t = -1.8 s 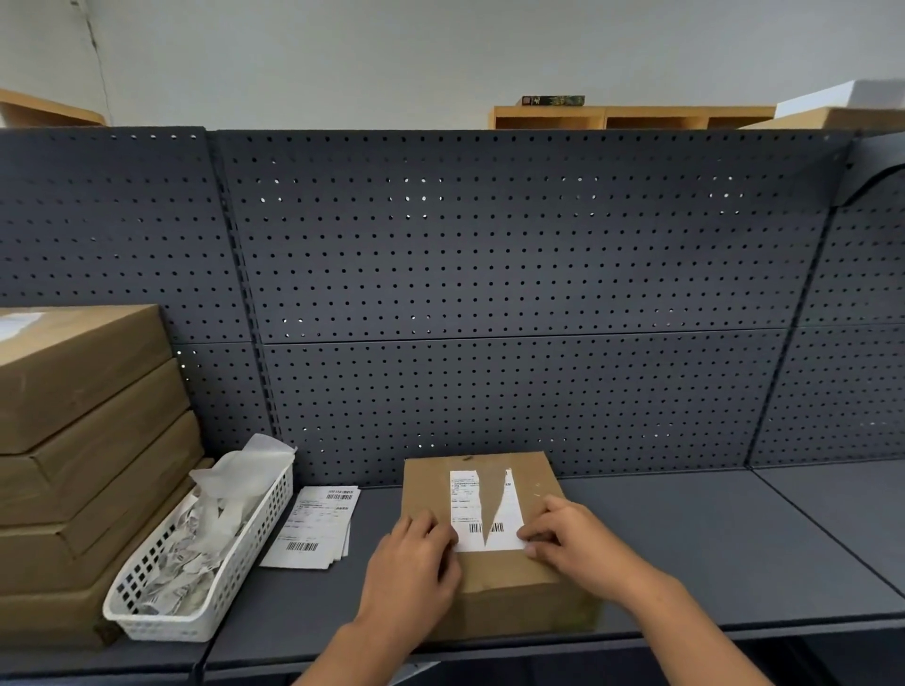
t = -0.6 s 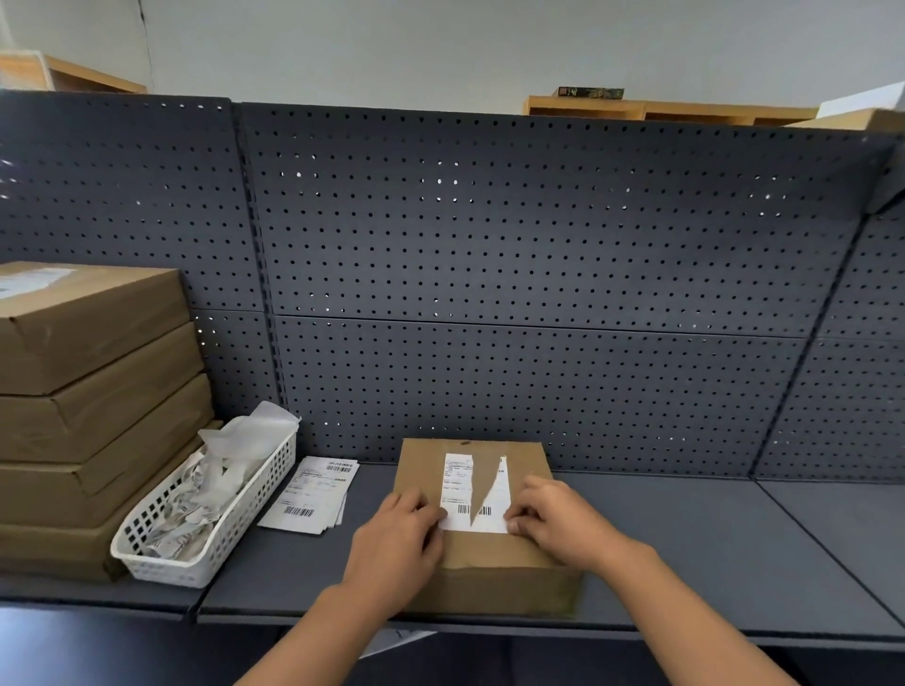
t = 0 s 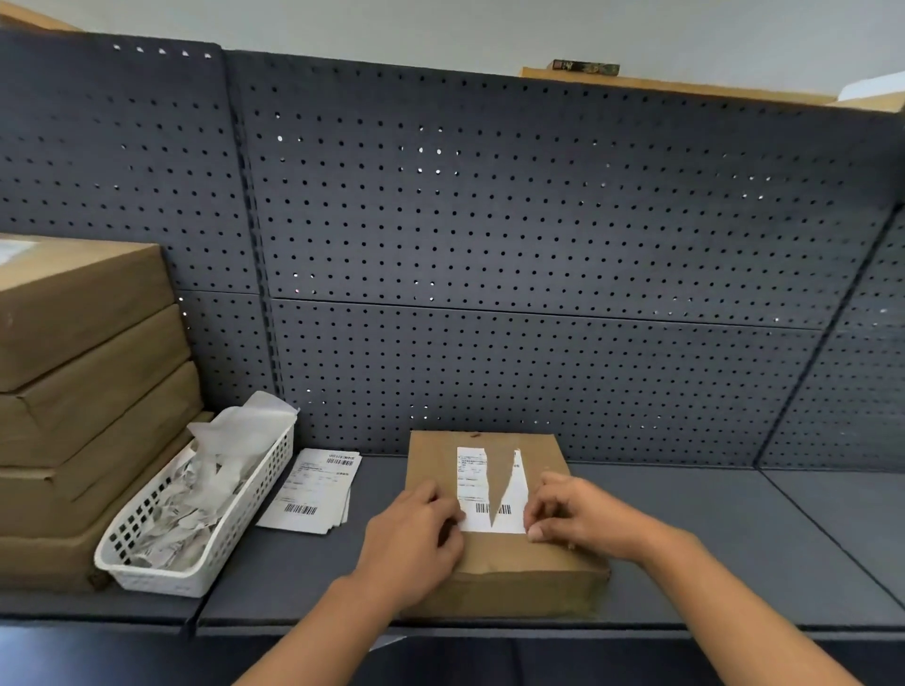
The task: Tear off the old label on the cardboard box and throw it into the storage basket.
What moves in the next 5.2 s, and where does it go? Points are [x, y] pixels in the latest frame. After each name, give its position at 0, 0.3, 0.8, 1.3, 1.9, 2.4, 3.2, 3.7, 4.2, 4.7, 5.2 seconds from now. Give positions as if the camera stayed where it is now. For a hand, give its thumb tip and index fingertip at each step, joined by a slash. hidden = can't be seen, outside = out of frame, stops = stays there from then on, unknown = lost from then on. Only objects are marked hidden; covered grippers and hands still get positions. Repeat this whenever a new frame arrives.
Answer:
tapered torn white label piece: [513, 502] [513, 502] [512, 499] [510, 500] [515, 494] [515, 490] [517, 480] [535, 436] [516, 460] [535, 414] [502, 423]
left hand: [462, 519]/[465, 505] [462, 520]/[463, 508] [462, 527]/[461, 516] [459, 532]/[461, 525] [460, 532]/[464, 523] [459, 530]/[463, 523] [477, 501]/[468, 481] [474, 504]/[470, 487] [473, 505]/[469, 485] [475, 502]/[472, 489] [496, 433]/[501, 413]
right hand: [527, 533]/[529, 531] [535, 523]/[534, 528] [519, 524]/[523, 516] [516, 514]/[529, 519] [531, 495]/[537, 506] [530, 487]/[539, 498] [514, 491]/[535, 496] [534, 434]/[544, 448] [512, 471]/[507, 449] [549, 405]/[537, 405] [513, 416]/[525, 421]

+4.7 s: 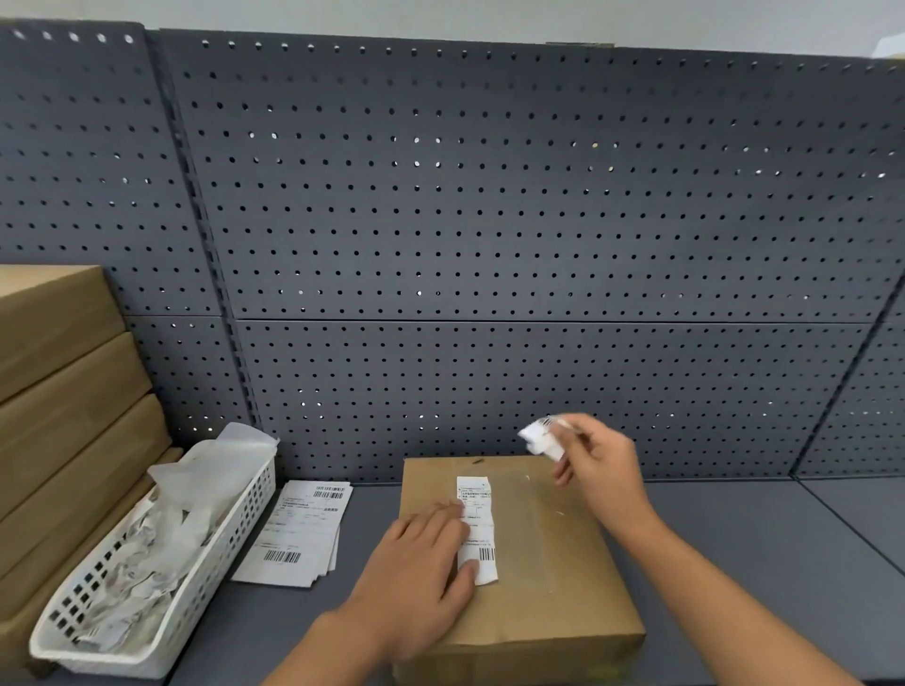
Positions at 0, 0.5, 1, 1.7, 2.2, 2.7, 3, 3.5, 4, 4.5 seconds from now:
tapered torn white label piece: [543, 437] [505, 462] [479, 497] [358, 487] [184, 534] hidden hidden hidden hidden hidden
left hand: [477, 555]/[473, 534] [496, 479]/[502, 454] [480, 505]/[476, 498] [342, 499]/[343, 463] [180, 532]/[181, 528] [150, 577]/[166, 576] [153, 585]/[179, 564] [129, 605]/[141, 592] [236, 540]/[257, 528] [441, 573]/[457, 560]
right hand: [559, 428]/[545, 430] [517, 457]/[532, 461] [502, 502]/[478, 516] [480, 557]/[465, 549] [480, 579]/[479, 583] [483, 586]/[481, 587] [483, 590]/[481, 589] [485, 586]/[481, 583] [485, 581]/[479, 575] [484, 575]/[486, 574]

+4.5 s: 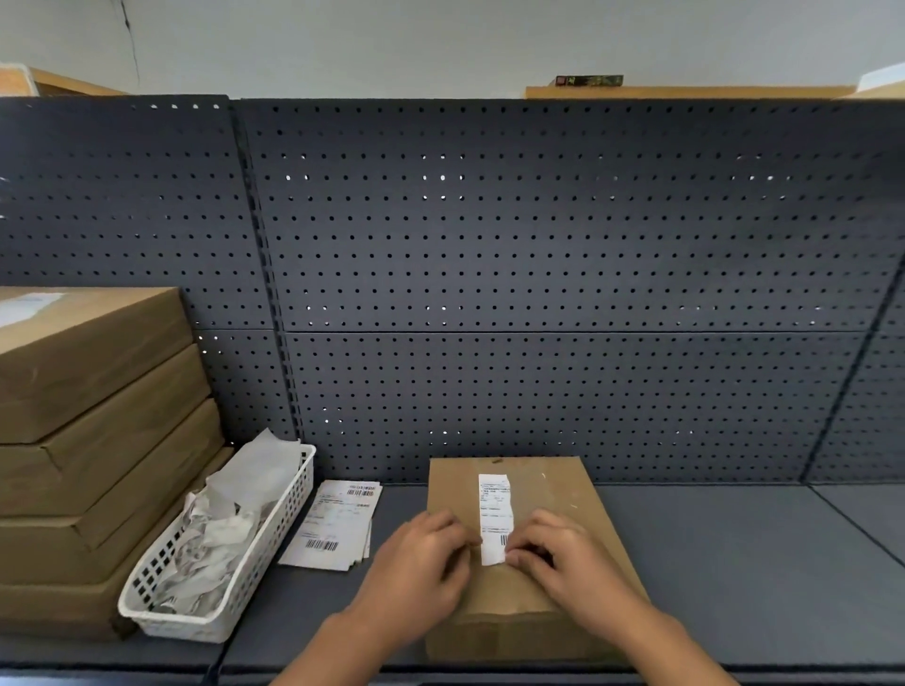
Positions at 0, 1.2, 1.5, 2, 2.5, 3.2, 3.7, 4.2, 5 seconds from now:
torn white printed label strip: [495, 518] [500, 507] [499, 495] [493, 437] [452, 430] [389, 500] [285, 532] [208, 514] hidden
left hand: [468, 548]/[482, 540] [486, 521]/[490, 516] [469, 496]/[483, 481] [447, 443]/[467, 432] [428, 421]/[433, 430] [381, 497]/[389, 496] [292, 533]/[295, 507] [208, 488]/[198, 480] [199, 574]/[236, 540]
right hand: [506, 553]/[508, 554] [531, 531]/[524, 517] [503, 536]/[521, 501] [504, 534]/[520, 507] [530, 486]/[526, 466] [380, 504]/[398, 497] [305, 533]/[279, 510] [337, 537]/[318, 511] [349, 525]/[320, 510]

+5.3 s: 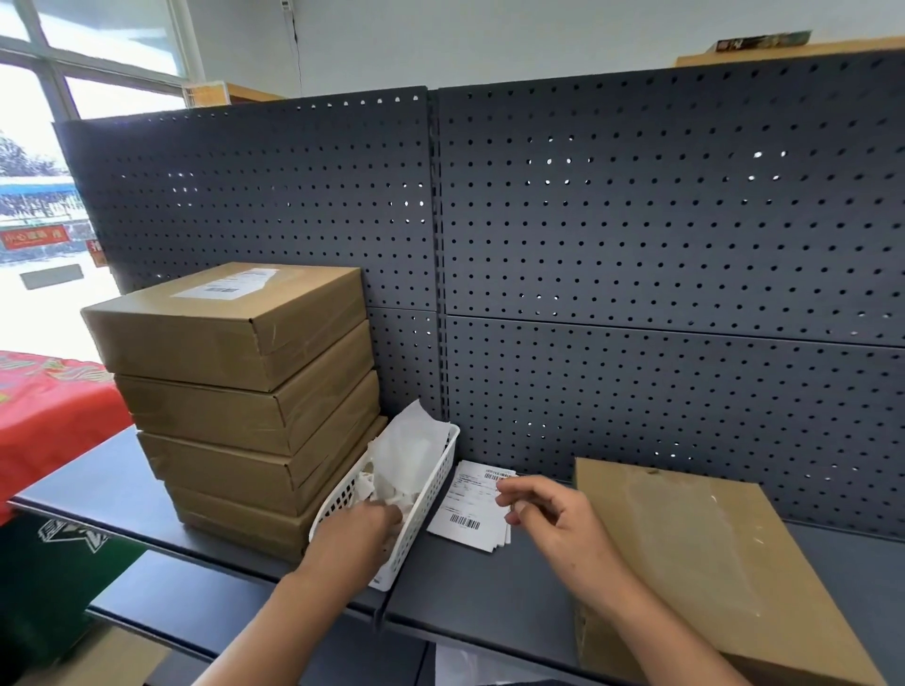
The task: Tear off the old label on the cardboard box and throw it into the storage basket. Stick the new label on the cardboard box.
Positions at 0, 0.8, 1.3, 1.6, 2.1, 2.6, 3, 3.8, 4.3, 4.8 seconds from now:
whole white shipping label with barcodes: [474, 505] [474, 505] [474, 505] [486, 501] [539, 485] [702, 449] [686, 443] [740, 446] [776, 450] [763, 485]
left hand: [378, 535]/[390, 529] [434, 507]/[449, 498] [480, 550]/[484, 526] [476, 544]/[483, 539] [514, 495]/[517, 496] [657, 497]/[661, 470] [704, 507]/[712, 473] [711, 512]/[730, 465] [716, 503]/[737, 465] [707, 481]/[722, 487]
right hand: [526, 507]/[501, 489] [597, 516]/[569, 497] [654, 546]/[628, 522] [664, 548]/[644, 515] [668, 553]/[648, 514] [680, 510]/[665, 469] [731, 503]/[711, 469] [735, 498]/[733, 476] [740, 488]/[732, 483] [725, 486]/[725, 498]

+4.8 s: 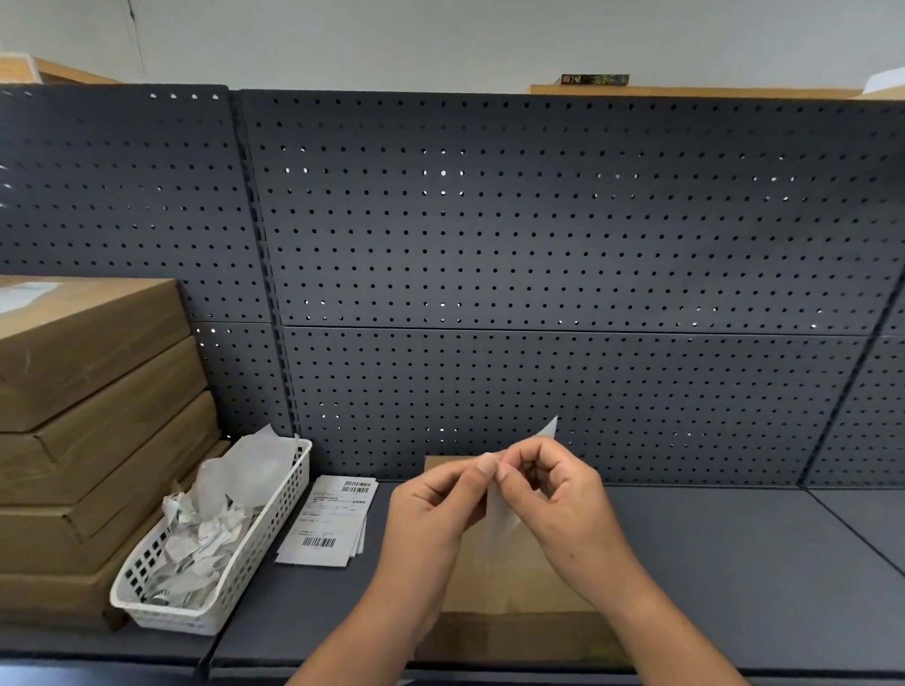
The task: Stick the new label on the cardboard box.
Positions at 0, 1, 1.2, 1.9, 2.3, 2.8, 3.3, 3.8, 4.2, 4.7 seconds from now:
whole white shipping label with barcodes: [516, 460] [495, 451] [484, 455] [438, 459] [362, 452] [182, 442] [45, 470] outside [8, 459] [91, 454]
translucent label backing sheet: hidden [536, 426] [530, 427] [541, 458] [559, 447] [423, 438] [225, 464] [239, 481] [242, 468] [230, 502]
left hand: [488, 462]/[505, 466] [503, 465]/[506, 458] [486, 468]/[493, 461] [402, 458]/[409, 455] [328, 466]/[334, 461] [127, 474]/[145, 469] outside outside outside [19, 486]/[38, 471]
right hand: [498, 464]/[500, 476] [504, 473]/[514, 433] [517, 470]/[535, 429] [577, 455]/[561, 451] [597, 447]/[577, 446] [427, 441]/[421, 480] [213, 491]/[209, 499] [170, 551]/[195, 545] [163, 543]/[202, 543] [236, 467]/[238, 498]

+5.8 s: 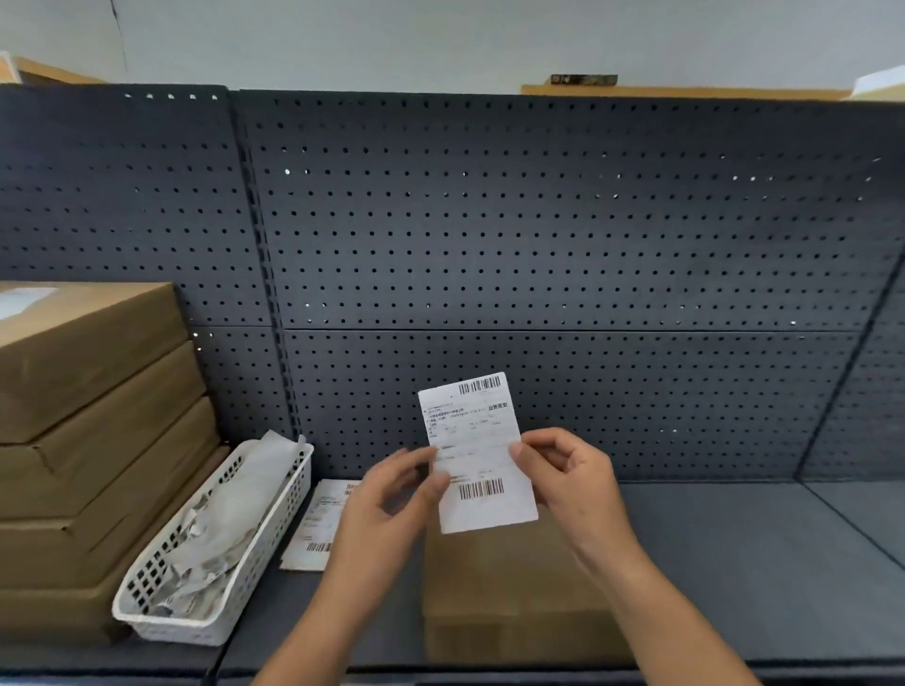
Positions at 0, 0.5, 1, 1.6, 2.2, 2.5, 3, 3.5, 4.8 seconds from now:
whole white shipping label with barcodes: [477, 453] [527, 482] [525, 497] [525, 503] [525, 503] [525, 507] [523, 514] [522, 520] [524, 525]
left hand: [450, 479]/[442, 452] [509, 506]/[502, 484] [511, 527]/[502, 497] [512, 537]/[506, 502] [517, 546]/[509, 499] [506, 544]/[506, 499] [520, 512]/[481, 488] [494, 496]/[479, 481] [503, 463]/[472, 465]
right hand: [517, 447]/[514, 449] [556, 495]/[558, 485] [548, 528]/[557, 498] [540, 546]/[554, 507] [538, 532]/[570, 496] [555, 526]/[559, 505] [524, 496]/[562, 501] [543, 496]/[565, 503] [519, 463]/[549, 466]

